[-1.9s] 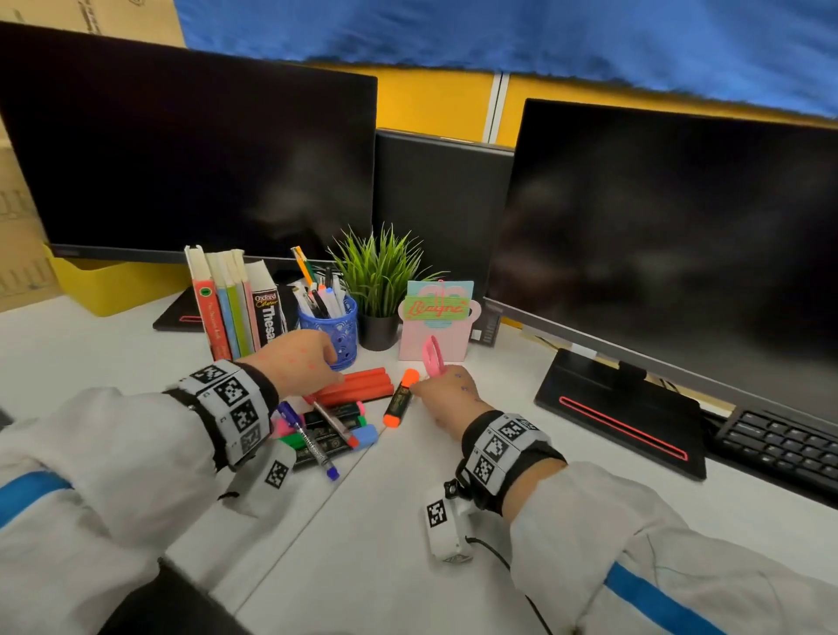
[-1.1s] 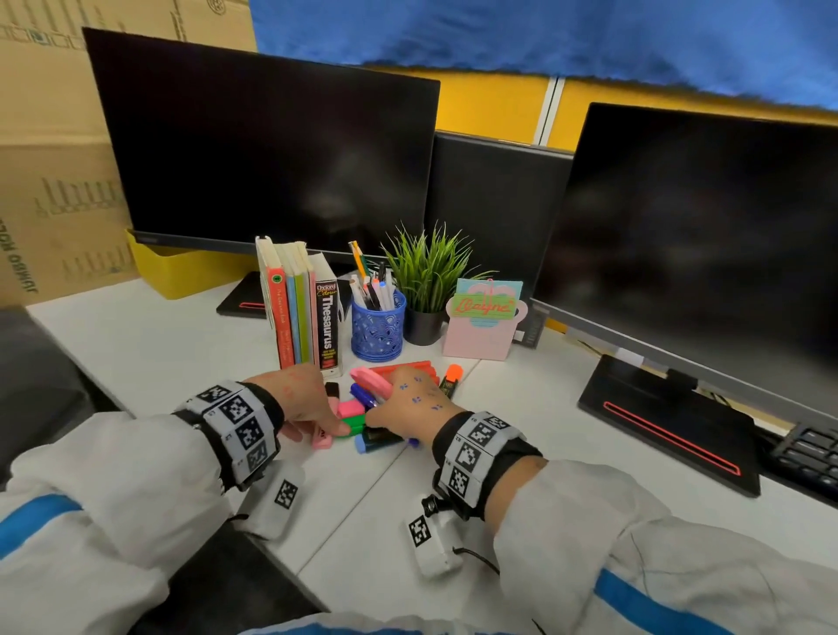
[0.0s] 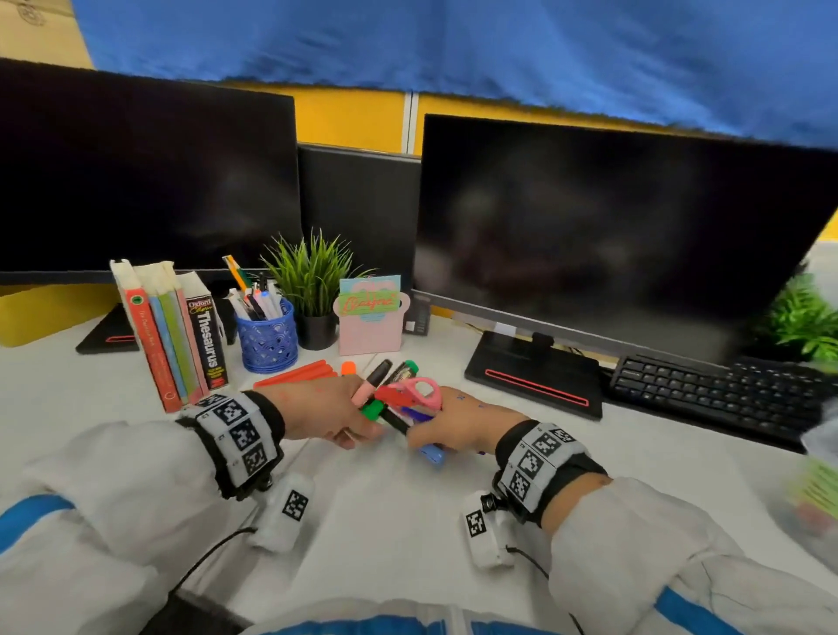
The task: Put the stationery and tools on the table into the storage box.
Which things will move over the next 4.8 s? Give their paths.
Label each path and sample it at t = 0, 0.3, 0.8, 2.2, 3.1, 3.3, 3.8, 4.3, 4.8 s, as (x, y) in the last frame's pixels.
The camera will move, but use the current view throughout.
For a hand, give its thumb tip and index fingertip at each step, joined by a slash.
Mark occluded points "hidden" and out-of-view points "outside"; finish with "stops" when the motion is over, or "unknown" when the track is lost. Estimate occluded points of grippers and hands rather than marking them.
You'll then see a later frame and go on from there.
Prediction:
pink-handled scissors: (419, 393) (601, 353) outside outside outside outside outside outside outside
pair of red and blue pens: (403, 403) (595, 371) (830, 392) outside hidden hidden hidden hidden hidden
green highlighter: (389, 391) (501, 366) (735, 394) hidden hidden hidden hidden hidden hidden
pale pink highlighter: (371, 384) (510, 361) (787, 376) hidden hidden hidden hidden hidden hidden
blue-capped black highlighter: (416, 439) (542, 373) (733, 433) hidden hidden hidden hidden hidden hidden
left hand: (369, 438)/(370, 417) (509, 388)/(520, 380) (807, 419)/(808, 427) outside outside outside outside (571, 395)/(567, 388) (316, 390)/(300, 351)
right hand: (401, 443)/(413, 433) (543, 385)/(552, 387) (768, 401)/(772, 411) outside outside outside outside (612, 395)/(605, 394) (360, 378)/(365, 369)

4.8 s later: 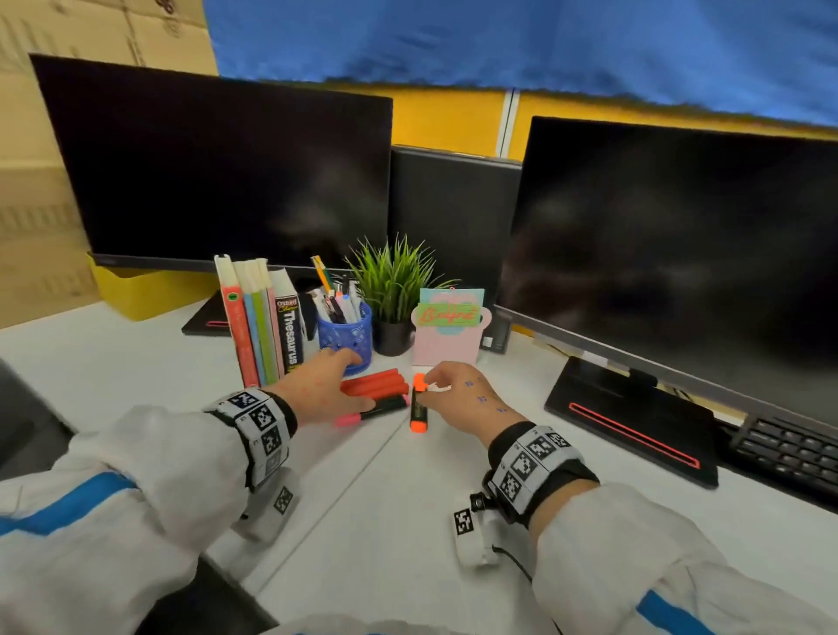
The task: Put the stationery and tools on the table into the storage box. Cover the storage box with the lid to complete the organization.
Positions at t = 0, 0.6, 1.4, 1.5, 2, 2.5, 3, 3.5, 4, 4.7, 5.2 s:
pink-capped black highlighter: (371, 410) (368, 427) (598, 445) (685, 473) outside outside outside outside stops
orange and black highlighter: (419, 402) (416, 404) (621, 423) (708, 432) outside outside outside outside stops
red and black board eraser: (375, 385) (370, 397) (567, 403) (638, 418) outside outside outside hidden outside outside hidden
left hand: (375, 403)/(362, 359) (382, 430)/(360, 408) (597, 421)/(595, 403) (675, 435)/(675, 417) outside outside outside outside outside outside outside
right hand: (420, 396)/(425, 385) (415, 411)/(423, 404) (589, 393)/(585, 393) (669, 405)/(663, 403) outside outside outside outside outside outside outside

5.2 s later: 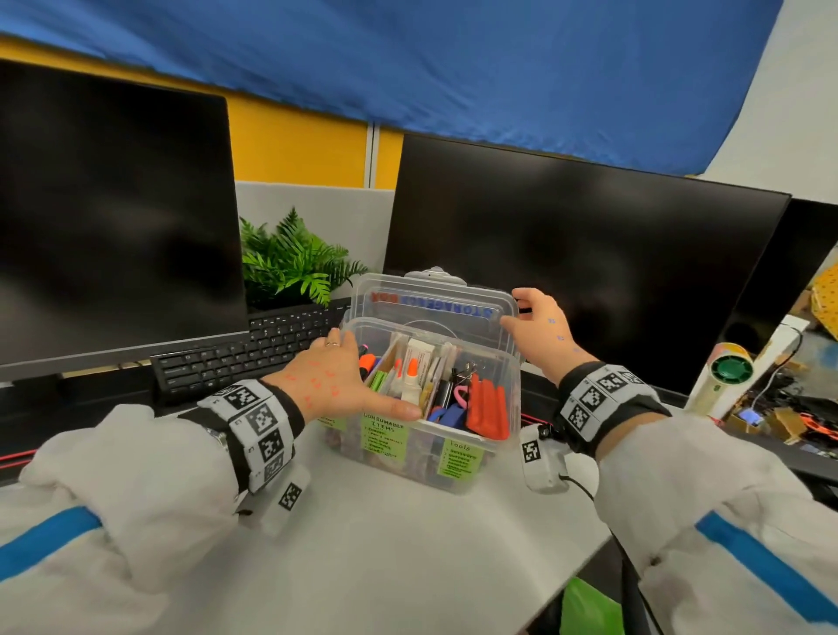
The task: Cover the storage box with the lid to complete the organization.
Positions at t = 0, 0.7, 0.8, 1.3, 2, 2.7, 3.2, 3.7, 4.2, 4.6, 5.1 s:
clear lid with pink handle: (433, 314) (436, 316) (443, 316) (472, 296) (416, 374) (420, 236) (413, 350) (422, 364) (416, 374) (417, 375) (424, 379)
left hand: (415, 416)/(356, 331) (416, 416)/(352, 339) (416, 416)/(353, 339) (339, 291)/(345, 331) (332, 344)/(340, 337) (351, 245)/(339, 233) (355, 268)/(329, 274) (355, 338)/(335, 350) (336, 361)/(320, 375) (346, 361)/(321, 347) (387, 377)/(347, 360)
right hand: (503, 317)/(516, 290) (504, 342)/(511, 340) (515, 328)/(515, 328) (579, 253)/(568, 254) (517, 365)/(517, 382) (500, 295)/(538, 327) (490, 328)/(478, 320) (515, 364)/(525, 343) (514, 365)/(513, 345) (514, 363)/(521, 354) (517, 367)/(510, 355)

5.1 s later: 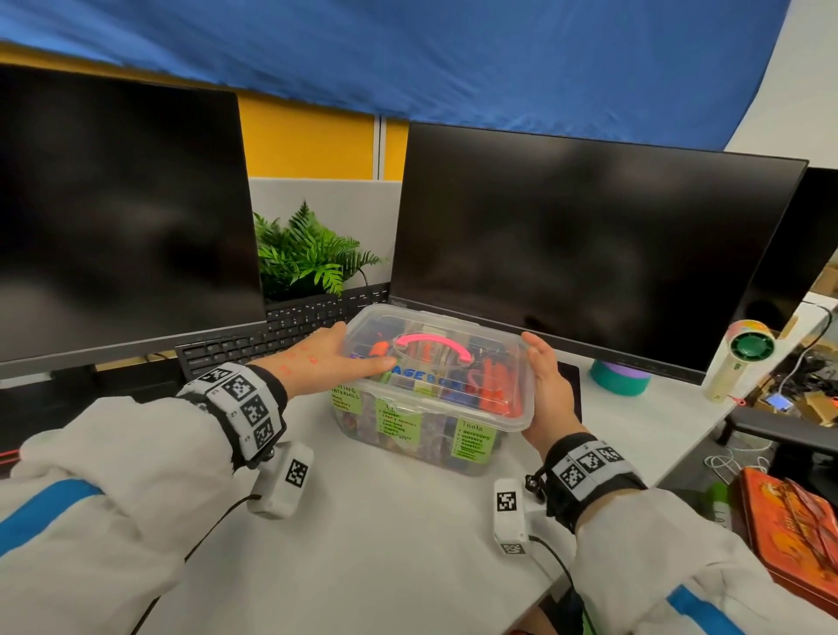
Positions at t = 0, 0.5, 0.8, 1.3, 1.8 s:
left hand: (400, 358)/(362, 345) (423, 397)/(430, 344) (415, 424)/(435, 351) (416, 421)/(430, 352) (402, 411)/(390, 325)
right hand: (529, 347)/(522, 336) (502, 332)/(492, 314) (472, 339)/(473, 317) (469, 339)/(470, 320) (460, 348)/(468, 320)

